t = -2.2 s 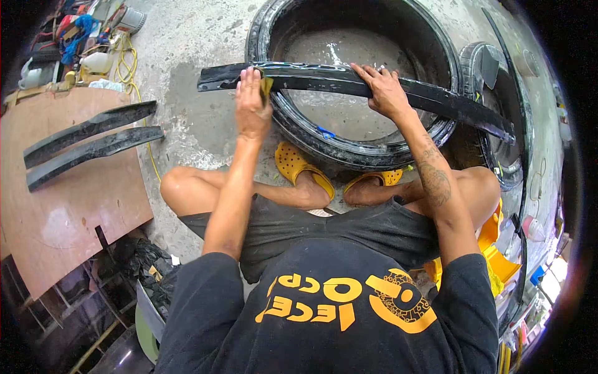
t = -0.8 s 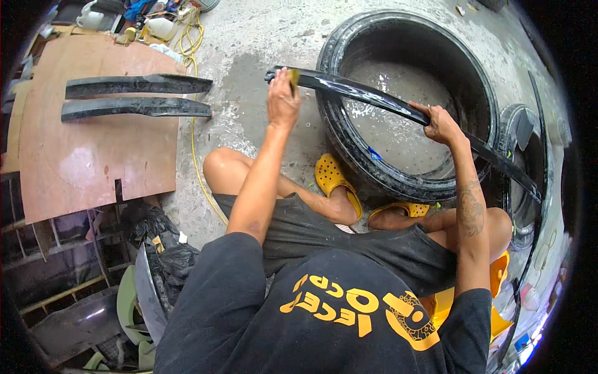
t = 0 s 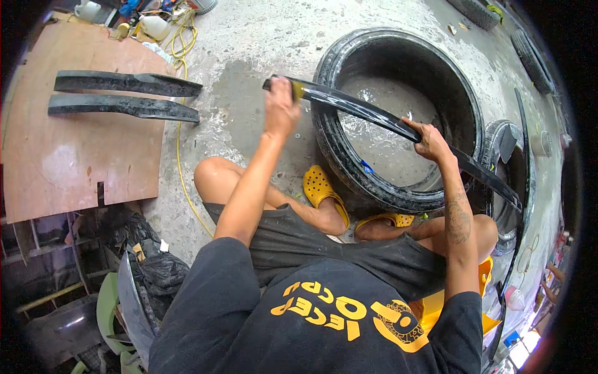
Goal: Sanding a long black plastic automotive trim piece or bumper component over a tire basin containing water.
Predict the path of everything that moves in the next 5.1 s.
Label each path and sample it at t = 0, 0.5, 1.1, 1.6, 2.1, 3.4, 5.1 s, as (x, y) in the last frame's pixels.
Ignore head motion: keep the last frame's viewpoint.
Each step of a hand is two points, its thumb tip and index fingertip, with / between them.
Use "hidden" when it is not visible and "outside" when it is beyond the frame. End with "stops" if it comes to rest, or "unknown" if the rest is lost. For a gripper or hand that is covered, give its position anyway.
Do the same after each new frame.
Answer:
long black plastic trim piece: (392, 122) (394, 125) (389, 122) (378, 116) (397, 127) (390, 123) (390, 122)
folded black and yellow sandpaper: (293, 91) (284, 82) (236, 83) (267, 79) (279, 85) (267, 89) (253, 114)
left hand: (301, 93)/(291, 80) (303, 91)/(280, 80) (241, 75)/(254, 88) (283, 79)/(271, 80) (291, 79)/(281, 79) (274, 88)/(278, 104) (262, 114)/(268, 124)
right hand: (423, 144)/(405, 118) (419, 150)/(407, 117) (420, 149)/(410, 116) (345, 126)/(345, 92) (347, 128)/(348, 95) (347, 127)/(347, 95) (355, 129)/(355, 97)

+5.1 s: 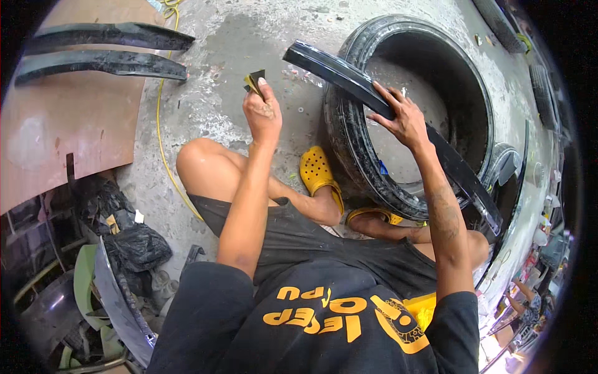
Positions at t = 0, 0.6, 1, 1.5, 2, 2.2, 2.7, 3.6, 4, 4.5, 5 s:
folded black and yellow sandpaper: (254, 81) (298, 62) (300, 74) (296, 60) (298, 61) (288, 93) (302, 60) (302, 61) (286, 80) (277, 68) (297, 82)
left hand: (266, 83)/(271, 95) (307, 70)/(300, 56) (312, 67)/(304, 54) (306, 69)/(296, 56) (307, 70)/(297, 56) (296, 93)/(288, 78) (311, 68)/(301, 52) (313, 73)/(301, 55) (298, 75)/(299, 75) (284, 67)/(283, 73) (282, 78)/(290, 71)
right hand: (372, 119)/(378, 84) (324, 90)/(322, 56) (331, 91)/(322, 57) (328, 90)/(317, 56) (330, 89)/(320, 54) (332, 92)/(322, 57) (332, 91)/(321, 56) (333, 92)/(322, 57) (336, 89)/(326, 56) (324, 88)/(320, 56) (418, 157)/(440, 124)

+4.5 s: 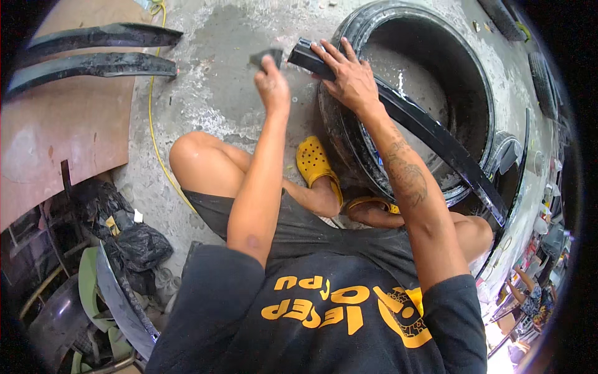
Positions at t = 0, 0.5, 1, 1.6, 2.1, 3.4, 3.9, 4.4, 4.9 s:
long black plastic trim piece: (404, 110) (415, 118) (428, 129) (447, 147) (447, 147) (399, 100) (402, 104) stops
folded black and yellow sandpaper: (267, 59) (288, 72) (355, 83) (431, 162) (463, 215) (454, 175) (452, 165) (446, 150) (465, 191)
left hand: (274, 57)/(274, 63) (272, 69)/(281, 61) (354, 79)/(357, 69) (431, 169)/(431, 154) (462, 212)/(464, 209) (447, 171)/(461, 166) (450, 174)/(456, 169) (448, 161)/(452, 154) (461, 195)/(467, 190)
right hand: (317, 77)/(312, 44) (417, 145)/(439, 111) (395, 112)/(415, 79) (439, 265)/(432, 264) (466, 257)/(461, 249) (466, 181)/(465, 180) (465, 180)/(461, 180) (458, 186)/(463, 181) (455, 185)/(461, 182)

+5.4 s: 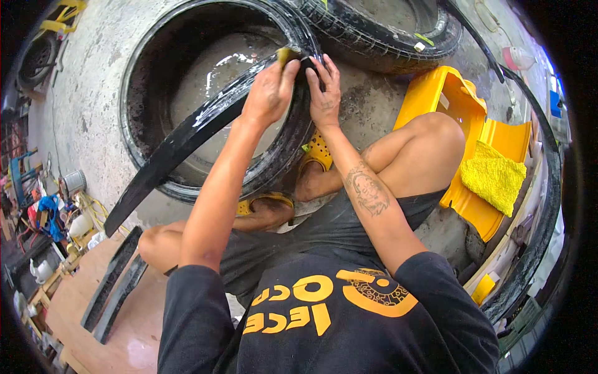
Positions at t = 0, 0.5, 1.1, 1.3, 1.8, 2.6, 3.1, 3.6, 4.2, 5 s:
long black plastic trim piece: (194, 131) (200, 127) (215, 123) (215, 123) (218, 124) (215, 123) (213, 128) (215, 125) (215, 128) (206, 130)
folded black and yellow sandpaper: (287, 56) (274, 92) (302, 81) (341, 56) (306, 80) (342, 61) (317, 69) (297, 73) (275, 87) (286, 78)
left hand: (292, 67)/(291, 65) (287, 100)/(280, 80) (316, 92)/(317, 65) (339, 73)/(339, 50) (324, 88)/(325, 65) (339, 71)/(331, 51) (318, 83)/(313, 60) (303, 79)/(306, 63) (276, 97)/(278, 80) (285, 90)/(280, 71)
right hand: (308, 72)/(312, 59) (325, 59)/(329, 54) (343, 63)/(328, 61) (340, 65)/(329, 59) (344, 63)/(330, 59) (345, 63)/(328, 55) (348, 64)/(328, 59) (343, 60)/(323, 60) (353, 62)/(341, 58) (350, 58)/(332, 56)

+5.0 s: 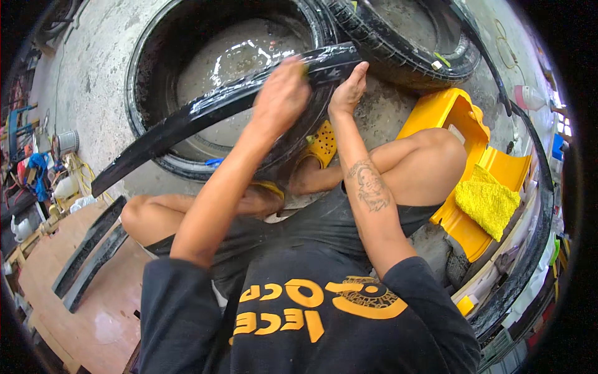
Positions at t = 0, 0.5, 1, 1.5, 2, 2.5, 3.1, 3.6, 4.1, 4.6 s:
long black plastic trim piece: (211, 107) (209, 112) (204, 113) (203, 112) (207, 110) (210, 109) (211, 110) (212, 112) (211, 115) (204, 118)
folded black and yellow sandpaper: (302, 68) (241, 93) (293, 73) (240, 80) (262, 80) (232, 97) (236, 98) (284, 70) (247, 88) (278, 68)
left hand: (299, 79)/(297, 61) (253, 95)/(247, 79) (286, 88)/(278, 71) (217, 77)/(230, 76) (259, 94)/(256, 79) (243, 101)/(238, 88) (247, 100)/(241, 87) (283, 85)/(279, 76) (261, 95)/(256, 89) (286, 77)/(276, 68)

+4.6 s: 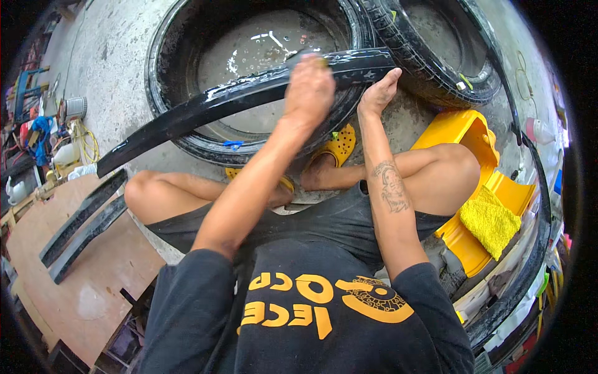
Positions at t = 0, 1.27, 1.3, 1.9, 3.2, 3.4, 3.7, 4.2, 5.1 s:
long black plastic trim piece: (234, 96) (230, 101) (229, 100) (241, 95) (227, 103) (231, 102) (221, 110) (210, 108) (252, 97)
folded black and yellow sandpaper: (320, 63) (250, 83) (260, 76) (331, 73) (227, 96) (306, 80) (179, 134) (192, 156) (220, 148)
left hand: (327, 72)/(317, 62) (278, 84)/(275, 88) (282, 83)/(279, 88) (328, 82)/(323, 75) (252, 97)/(247, 98) (299, 88)/(297, 97) (163, 139)/(173, 127) (174, 161)/(184, 149) (196, 150)/(208, 142)
right hand: (404, 71)/(391, 66) (405, 71)/(395, 65) (405, 70)/(395, 65) (405, 71)/(392, 65) (407, 70)/(399, 66) (411, 71)/(414, 70) (299, 49)/(307, 34) (269, 56)/(278, 55) (425, 59)/(425, 25)

